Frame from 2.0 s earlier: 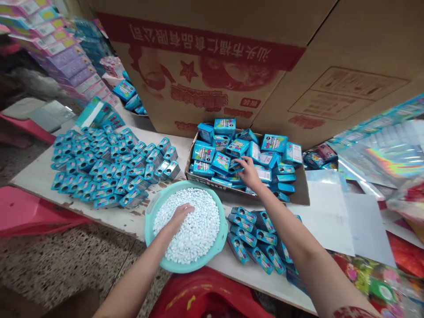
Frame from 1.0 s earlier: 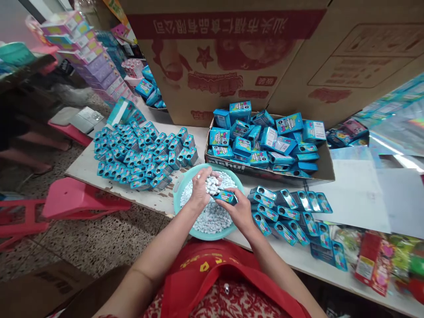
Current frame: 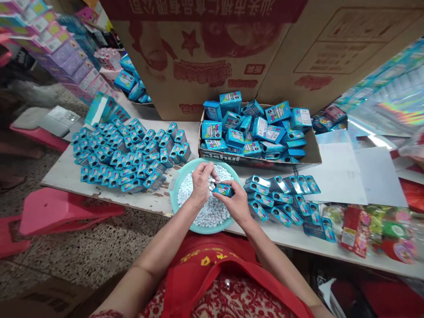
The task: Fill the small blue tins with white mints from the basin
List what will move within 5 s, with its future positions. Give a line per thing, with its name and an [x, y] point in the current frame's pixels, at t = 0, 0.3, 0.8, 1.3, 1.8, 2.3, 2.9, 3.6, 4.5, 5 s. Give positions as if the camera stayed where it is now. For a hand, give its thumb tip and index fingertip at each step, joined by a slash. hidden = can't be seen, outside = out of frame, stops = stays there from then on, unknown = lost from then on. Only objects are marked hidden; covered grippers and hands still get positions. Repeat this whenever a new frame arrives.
small blue tin: [223, 189] [221, 188] [223, 188] [238, 196] [234, 193] [221, 195] [220, 191] [219, 186] [228, 187] [236, 192]
left hand: [213, 164]/[211, 171] [213, 161]/[215, 168] [216, 162]/[220, 168] [223, 175]/[223, 173] [212, 181]/[207, 183] [208, 170]/[209, 175] [209, 164]/[209, 175] [207, 159]/[208, 170] [219, 157]/[214, 166] [214, 161]/[210, 167]
right hand: [213, 193]/[220, 184] [213, 191]/[219, 183] [216, 190]/[222, 183] [235, 202]/[240, 191] [230, 197]/[237, 189] [214, 198]/[220, 190] [214, 195]/[220, 187] [212, 191]/[218, 183] [219, 190]/[225, 183] [229, 198]/[234, 189]

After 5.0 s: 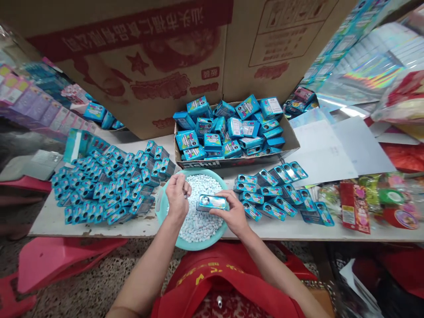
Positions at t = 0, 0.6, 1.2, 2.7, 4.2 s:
small blue tin: [212, 203] [299, 239] [312, 218] [296, 222] [296, 222]
small blue tin: [212, 141] [214, 140] [205, 150] [225, 205] [204, 206]
left hand: [187, 175]/[185, 181] [209, 151]/[216, 137] [199, 153]/[198, 151] [197, 193]/[196, 197] [188, 181]/[188, 183]
right hand: [208, 210]/[214, 197] [297, 240]/[304, 238] [290, 215]/[312, 211] [223, 203]/[229, 196] [196, 210]/[202, 200]

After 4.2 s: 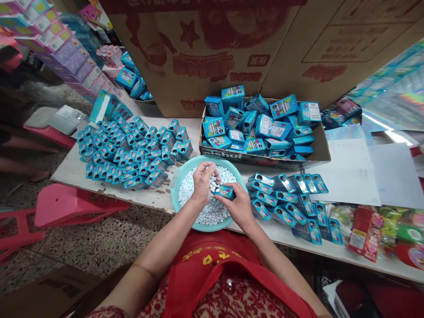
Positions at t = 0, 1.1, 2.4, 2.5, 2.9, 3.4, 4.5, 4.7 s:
small blue tin: [223, 192] [224, 189] [235, 182] [236, 184] [227, 190] stops
left hand: [215, 164]/[212, 167] [212, 160]/[219, 170] [218, 181]/[215, 184] [215, 177]/[212, 182] [217, 163]/[215, 168] [213, 159]/[213, 170] [211, 159]/[214, 166] [209, 161]/[215, 168]
right hand: [215, 194]/[222, 186] [215, 191]/[222, 182] [231, 183]/[237, 177] [232, 186]/[239, 179] [220, 192]/[226, 184] [215, 190]/[221, 182] [220, 191]/[226, 183] [222, 192]/[228, 184]

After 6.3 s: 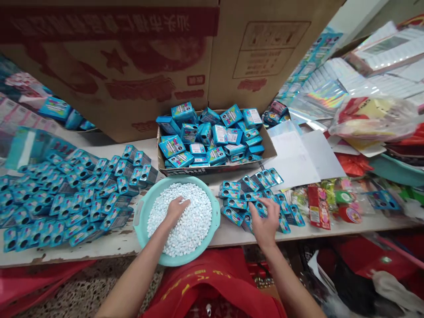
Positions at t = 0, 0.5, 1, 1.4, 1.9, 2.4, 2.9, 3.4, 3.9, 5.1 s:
small blue tin: hidden [232, 150] [245, 164] [220, 181] [199, 214] [186, 216] [186, 213] [184, 213] [182, 211] [201, 212]
left hand: [190, 200]/[186, 203] [175, 195]/[175, 200] [171, 196]/[172, 200] [170, 198]/[172, 200] [167, 198]/[168, 202] [164, 190]/[169, 198] [168, 189]/[170, 193] [165, 186]/[170, 188] [168, 188]/[174, 190] [179, 198]/[178, 204]
right hand: [251, 204]/[256, 199] [225, 151]/[228, 149] [260, 153]/[247, 149] [237, 169]/[212, 168] [199, 206]/[198, 198] [181, 221]/[186, 209] [181, 218]/[185, 208] [179, 217]/[182, 207] [179, 216]/[182, 207] [197, 215]/[203, 205]

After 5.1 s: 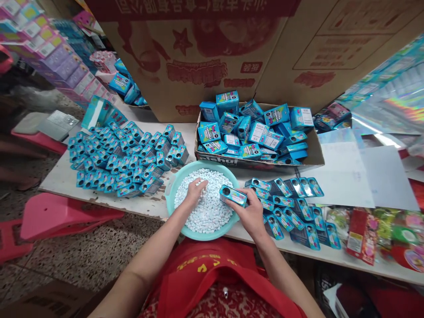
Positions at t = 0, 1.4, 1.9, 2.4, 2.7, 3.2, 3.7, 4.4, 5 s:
small blue tin: [233, 196] [219, 197] [220, 196] [223, 195] [230, 198] [260, 228] [256, 222] stops
small blue tin: [250, 151] [250, 151] [250, 151] [250, 151] [250, 151] [250, 151] [250, 151] [248, 145] [250, 190]
left hand: [209, 180]/[206, 185] [207, 166]/[210, 176] [207, 163]/[209, 175] [216, 163]/[215, 176] [210, 163]/[211, 175] [213, 184]/[206, 178] [219, 184]/[208, 182] [209, 178]/[210, 182] [208, 179]/[209, 179]
right hand: [227, 199]/[233, 191] [215, 200]/[218, 192] [214, 197]/[218, 190] [215, 198]/[220, 191] [223, 203]/[230, 195] [256, 229]/[261, 225] [272, 197]/[279, 192] [249, 149]/[255, 142] [272, 174]/[242, 172]

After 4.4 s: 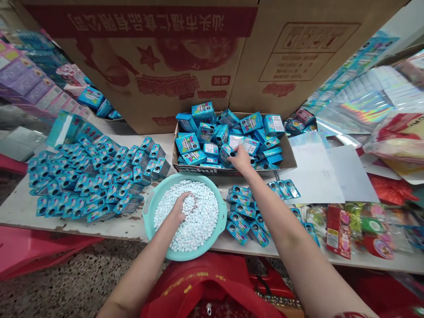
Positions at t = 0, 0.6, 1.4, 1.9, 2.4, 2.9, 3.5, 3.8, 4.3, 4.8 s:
small blue tin: [227, 155] [227, 203] [217, 224] [202, 212] [202, 212] [202, 209] [201, 211] [198, 210] [197, 211] [197, 206]
left hand: [191, 191]/[192, 195] [189, 193]/[190, 192] [186, 188]/[188, 193] [184, 185]/[187, 191] [186, 186]/[190, 188] [193, 185]/[192, 190] [189, 184]/[188, 188] [187, 184]/[188, 188] [189, 184]/[190, 188] [187, 189]/[190, 194]
right hand: [228, 158]/[234, 150] [246, 185]/[219, 184] [221, 210]/[218, 206] [194, 214]/[201, 206] [193, 216]/[201, 207] [194, 213]/[200, 205] [191, 212]/[197, 203] [190, 211]/[197, 203] stops

